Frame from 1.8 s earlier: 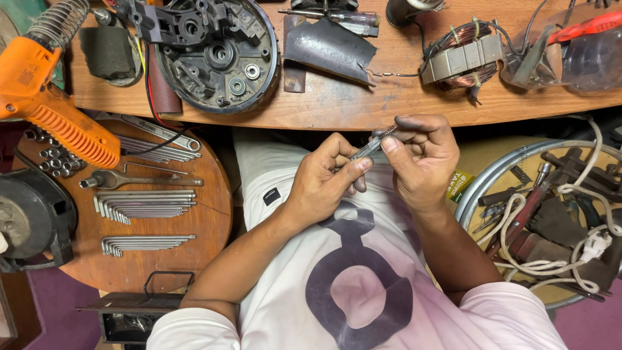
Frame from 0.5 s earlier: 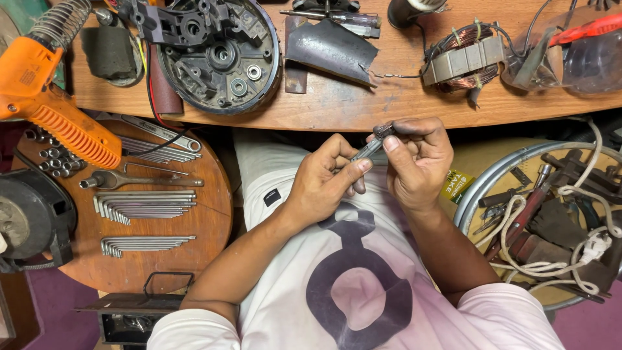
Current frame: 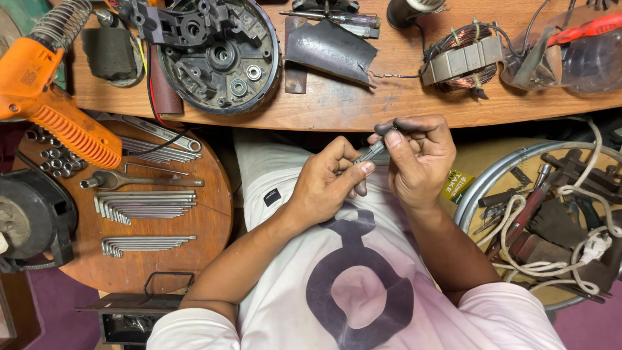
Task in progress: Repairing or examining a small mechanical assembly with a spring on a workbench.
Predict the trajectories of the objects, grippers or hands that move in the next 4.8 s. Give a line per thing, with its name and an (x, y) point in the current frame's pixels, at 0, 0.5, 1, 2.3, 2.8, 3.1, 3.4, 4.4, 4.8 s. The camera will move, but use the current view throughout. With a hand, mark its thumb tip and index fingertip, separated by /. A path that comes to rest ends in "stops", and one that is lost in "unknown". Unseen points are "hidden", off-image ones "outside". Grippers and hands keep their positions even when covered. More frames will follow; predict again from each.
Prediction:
right hand: (393, 136)/(405, 125) (391, 138)/(410, 112) (396, 137)/(408, 114) (386, 142)/(388, 126) (382, 150)/(393, 143) (382, 153)/(392, 148) (386, 149)/(387, 147) (389, 162)/(390, 152) (387, 170)/(391, 160)

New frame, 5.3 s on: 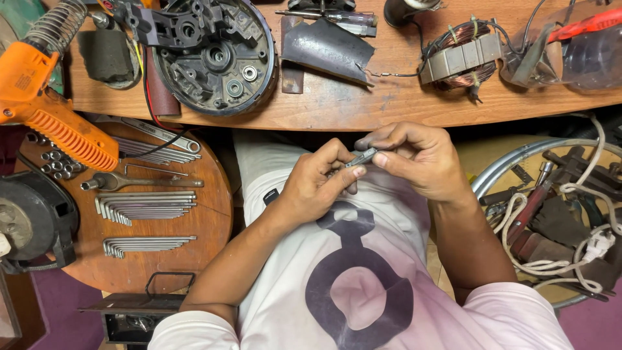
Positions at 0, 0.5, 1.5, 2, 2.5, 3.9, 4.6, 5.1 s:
small silver metal brush holder: (361, 158) (355, 147) (351, 139) (365, 126) (368, 115) (362, 133) (359, 141) (366, 140)
left hand: (361, 170)/(359, 169) (356, 161)/(353, 160) (354, 150)/(350, 149) (361, 144)/(358, 132) (348, 132)/(348, 115) (360, 142)/(360, 128) (360, 146)/(364, 131) (363, 150)/(366, 134)
right hand: (375, 159)/(379, 152) (367, 145)/(375, 141) (363, 137)/(366, 131) (379, 126)/(382, 119) (387, 108)/(388, 109) (372, 135)/(377, 128) (371, 137)/(371, 140) (375, 140)/(374, 140)

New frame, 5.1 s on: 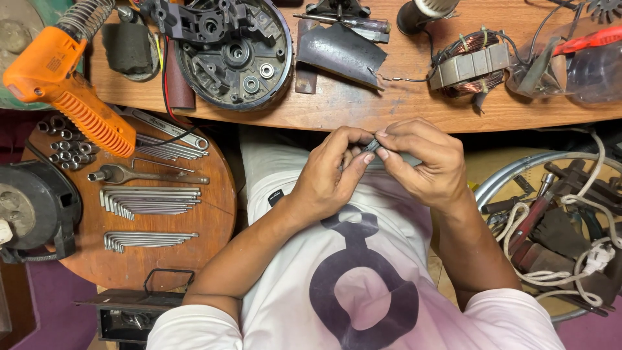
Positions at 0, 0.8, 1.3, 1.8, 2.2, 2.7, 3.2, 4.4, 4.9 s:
small silver metal brush holder: (371, 146) (376, 153) (377, 153) (371, 151) (368, 157) (371, 163) (373, 161) (371, 126) (373, 126)
carbon brush with copper wire lead: hidden hidden hidden hidden hidden hidden hidden (367, 148) (387, 144)
left hand: (369, 155)/(371, 140) (372, 159)/(378, 142) (377, 156)/(386, 144) (368, 144)/(369, 131) (368, 147)/(369, 133) (370, 154)/(371, 137) (373, 154)/(371, 140) (367, 123)/(354, 115) (370, 123)/(357, 114)
right hand: (381, 146)/(380, 146) (386, 153)/(386, 153) (389, 152)/(391, 149) (373, 158)/(376, 128) (365, 178)/(377, 133) (367, 180)/(379, 144) (373, 176)/(380, 140) (352, 162)/(362, 152) (383, 150)/(396, 141)

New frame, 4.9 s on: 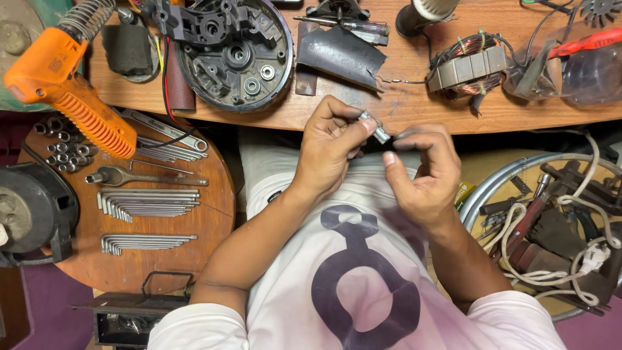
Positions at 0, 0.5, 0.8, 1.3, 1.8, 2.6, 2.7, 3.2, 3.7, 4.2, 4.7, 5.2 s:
small silver metal brush holder: (374, 127) (373, 125) (353, 123) (374, 167) (366, 165) (368, 177) (366, 175) (354, 168) (358, 172) (360, 170) (357, 170) (360, 175)
carbon brush with copper wire lead: (388, 146) (367, 156) (396, 149) (382, 148) (378, 154) (376, 161) (374, 159) (361, 153) (366, 157) (368, 155) (363, 156) (368, 161)
left hand: (371, 125)/(359, 115) (366, 118)/(352, 111) (351, 123)/(333, 114) (372, 164)/(360, 151) (363, 164)/(354, 149) (367, 178)/(361, 167) (367, 176)/(359, 165) (354, 168)/(347, 158) (360, 172)/(354, 160) (361, 170)/(355, 159) (357, 169)/(351, 157) (361, 176)/(356, 164)
right hand: (384, 151)/(397, 143) (355, 167)/(367, 156) (400, 159)/(396, 144) (376, 156)/(380, 145) (373, 164)/(381, 152) (386, 160)/(388, 161) (391, 158)/(394, 158) (426, 147)/(432, 136) (405, 147)/(403, 145) (409, 142)/(407, 151) (388, 160)/(391, 136) (392, 158)/(393, 157)

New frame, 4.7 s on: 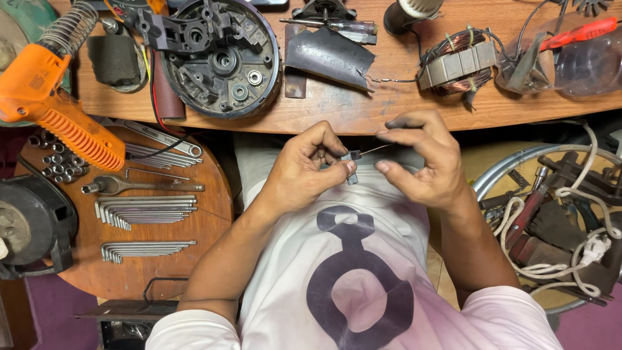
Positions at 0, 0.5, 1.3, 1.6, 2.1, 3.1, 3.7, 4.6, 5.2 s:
small silver metal brush holder: (350, 169) (353, 174) (350, 169) (351, 169) (355, 169) (344, 130) (342, 124) (346, 128) (348, 130)
carbon brush with copper wire lead: (356, 155) (361, 159) (356, 155) (358, 155) (363, 156) (397, 139) (394, 149) (359, 141) (377, 148)
left hand: (350, 169)/(344, 156) (353, 175)/(348, 163) (349, 168)/(343, 156) (351, 168)/(345, 155) (354, 169)/(348, 157) (336, 122)/(327, 120) (331, 118)/(320, 118) (338, 122)/(329, 123) (342, 124)/(327, 121)
right hand: (380, 158)/(382, 134) (384, 156)/(385, 155) (388, 146)/(389, 151) (394, 139)/(394, 154) (378, 151)/(380, 151) (392, 152)/(393, 138) (386, 155)/(389, 142) (369, 153)/(359, 137) (384, 148)/(359, 136)

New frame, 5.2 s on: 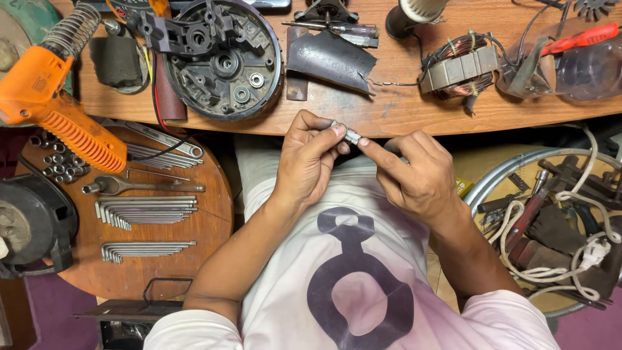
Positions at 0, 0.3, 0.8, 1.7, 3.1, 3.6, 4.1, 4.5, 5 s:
small silver metal brush holder: (347, 133) (349, 138) (346, 132) (350, 138) (356, 141) stops
carbon brush with copper wire lead: (376, 152) (385, 155) (399, 160) (400, 162) (379, 152) stops
left hand: (341, 128)/(326, 125) (343, 130)/(327, 128) (339, 125)/(323, 125) (343, 132)/(327, 131) (350, 135)/(332, 133) (347, 134)/(331, 133) (349, 135)/(331, 133) stops
right hand: (384, 151)/(358, 140) (385, 150)/(363, 144) (387, 162)/(394, 144) (387, 161)/(389, 155) (379, 161)/(384, 144) (375, 160)/(381, 147) (377, 160)/(385, 149) stops

